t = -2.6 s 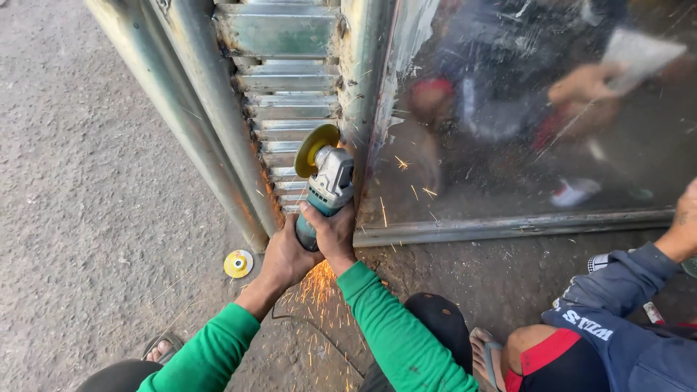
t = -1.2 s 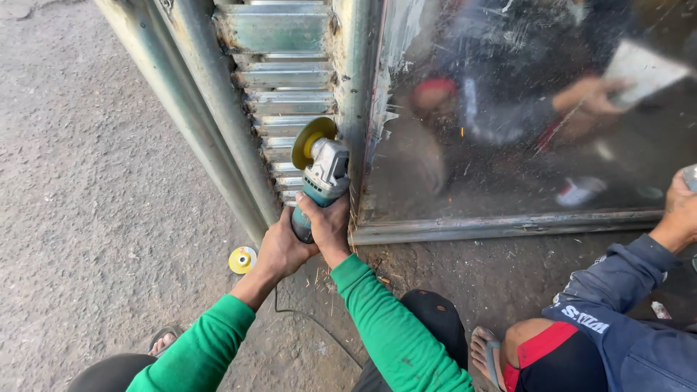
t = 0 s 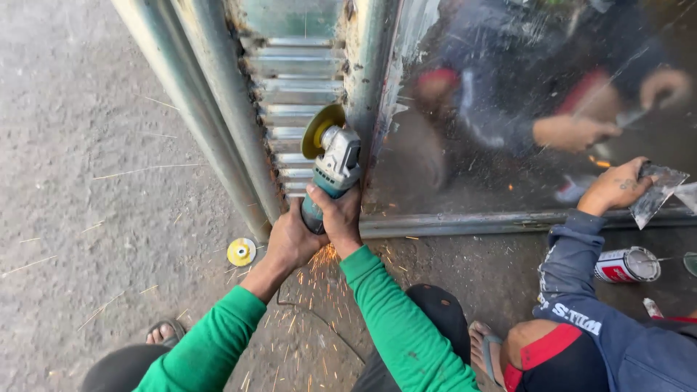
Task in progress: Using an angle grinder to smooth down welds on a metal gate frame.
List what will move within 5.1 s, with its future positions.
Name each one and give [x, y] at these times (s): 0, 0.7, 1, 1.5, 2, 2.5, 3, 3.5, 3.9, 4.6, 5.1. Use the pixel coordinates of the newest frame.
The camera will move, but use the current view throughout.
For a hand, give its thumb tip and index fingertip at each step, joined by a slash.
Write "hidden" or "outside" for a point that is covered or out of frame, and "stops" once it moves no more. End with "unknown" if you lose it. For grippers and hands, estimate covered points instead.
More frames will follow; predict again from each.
teal and silver angle grinder: [332, 170] [329, 170] [328, 162] [320, 155] [324, 162] [326, 159] [326, 157] [329, 158] [323, 161] [329, 161] [328, 159]
left hand: [331, 237]/[308, 210] [325, 235]/[305, 203] [325, 231]/[305, 200] [324, 227]/[299, 195] [314, 238]/[294, 200] [317, 229]/[297, 194] [312, 225]/[295, 192] [309, 229]/[290, 191] [312, 237]/[291, 201] [317, 232]/[295, 199] [317, 232]/[296, 201]
right hand: [310, 184]/[329, 167] [306, 179]/[330, 163] [303, 176]/[327, 160] [294, 171]/[321, 151] [300, 175]/[325, 161] [297, 166]/[321, 157] [296, 162]/[328, 146] [297, 164]/[323, 156] [294, 172]/[313, 173] [298, 169]/[320, 162] [302, 170]/[320, 167]

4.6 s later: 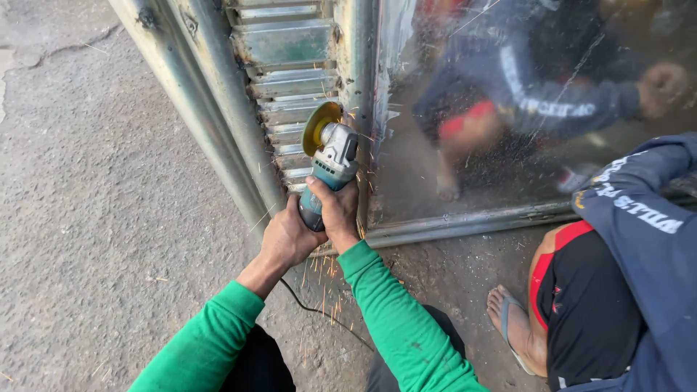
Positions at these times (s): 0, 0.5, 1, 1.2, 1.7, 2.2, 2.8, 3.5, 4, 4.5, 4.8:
left hand: [327, 235]/[303, 208] [327, 234]/[303, 209] [332, 233]/[308, 209] [336, 232]/[311, 209] [343, 232]/[315, 209] [344, 233]/[314, 209] [339, 231]/[313, 208] [335, 232]/[309, 208] stops

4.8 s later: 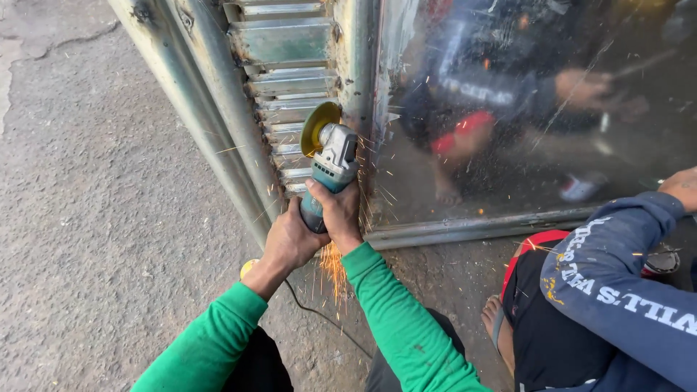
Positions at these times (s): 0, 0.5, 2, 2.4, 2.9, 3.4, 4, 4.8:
teal and silver angle grinder: [330, 167] [322, 169] [328, 163] [328, 142] [324, 140] stops
left hand: [328, 238]/[306, 211] [328, 240]/[302, 215] [328, 232]/[304, 203] [334, 220]/[310, 194] [343, 218]/[314, 191] [334, 217]/[303, 191] [330, 215]/[302, 188] [342, 214]/[311, 190]
right hand: [305, 180]/[324, 173] [301, 181]/[319, 173] [303, 168]/[320, 162] [307, 155]/[326, 142] [302, 157]/[330, 141] [296, 155]/[323, 139] [297, 155]/[324, 134] [297, 161]/[324, 143]

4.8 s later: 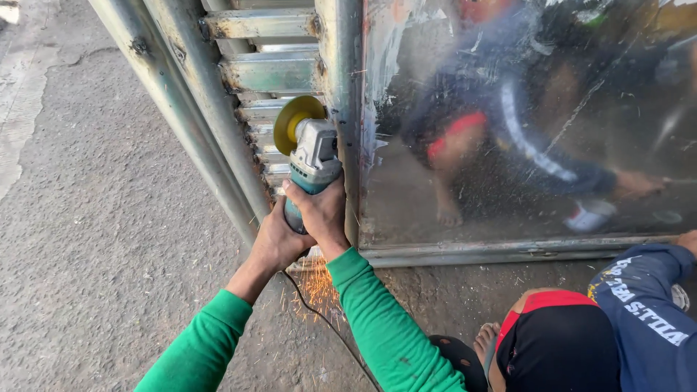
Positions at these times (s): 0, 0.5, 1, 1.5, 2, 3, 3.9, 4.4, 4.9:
left hand: [327, 236]/[300, 209] [325, 239]/[299, 209] [315, 237]/[293, 204] [316, 234]/[295, 201] [317, 234]/[295, 205] [316, 238]/[294, 210] stops

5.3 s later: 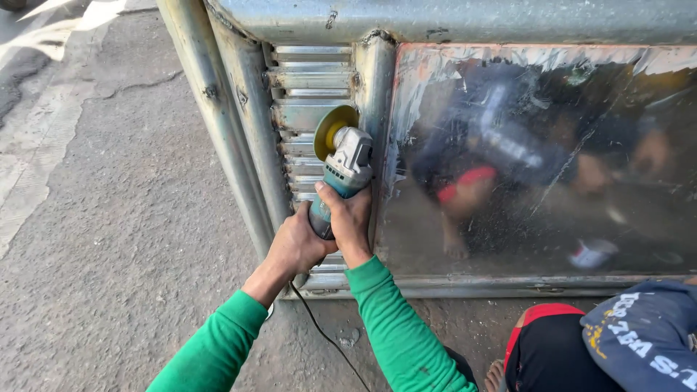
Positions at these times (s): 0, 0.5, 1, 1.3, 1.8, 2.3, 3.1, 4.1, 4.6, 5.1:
teal and silver angle grinder: [343, 171] [337, 162] [335, 154] [332, 163] stops
left hand: [343, 245]/[319, 215] [343, 240]/[319, 209] [347, 232]/[319, 197] [342, 236]/[318, 203] [330, 238]/[311, 203] [325, 238]/[311, 201] [325, 242]/[310, 204] [326, 237]/[310, 200] [330, 236]/[310, 200] [332, 239]/[311, 206]
right hand: [319, 175]/[342, 166] [310, 180]/[336, 163] [310, 169]/[342, 151] [307, 174]/[341, 160] [300, 178]/[323, 167] [301, 173]/[327, 163] [299, 180]/[324, 165] [301, 176]/[323, 165] [301, 172]/[323, 162] [302, 178]/[322, 171]

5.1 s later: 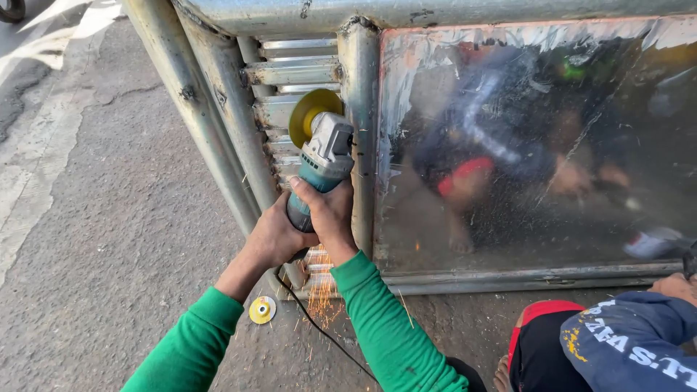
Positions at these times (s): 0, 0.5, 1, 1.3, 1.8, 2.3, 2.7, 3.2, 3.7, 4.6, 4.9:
right hand: [290, 177]/[312, 168] [291, 177]/[313, 165] [289, 186]/[313, 173] [291, 183]/[315, 172] [291, 188]/[312, 178] [291, 185]/[313, 174] [293, 186]/[317, 171] [290, 185]/[314, 170] [291, 191]/[312, 176] [288, 184]/[308, 168] [288, 179]/[310, 165]

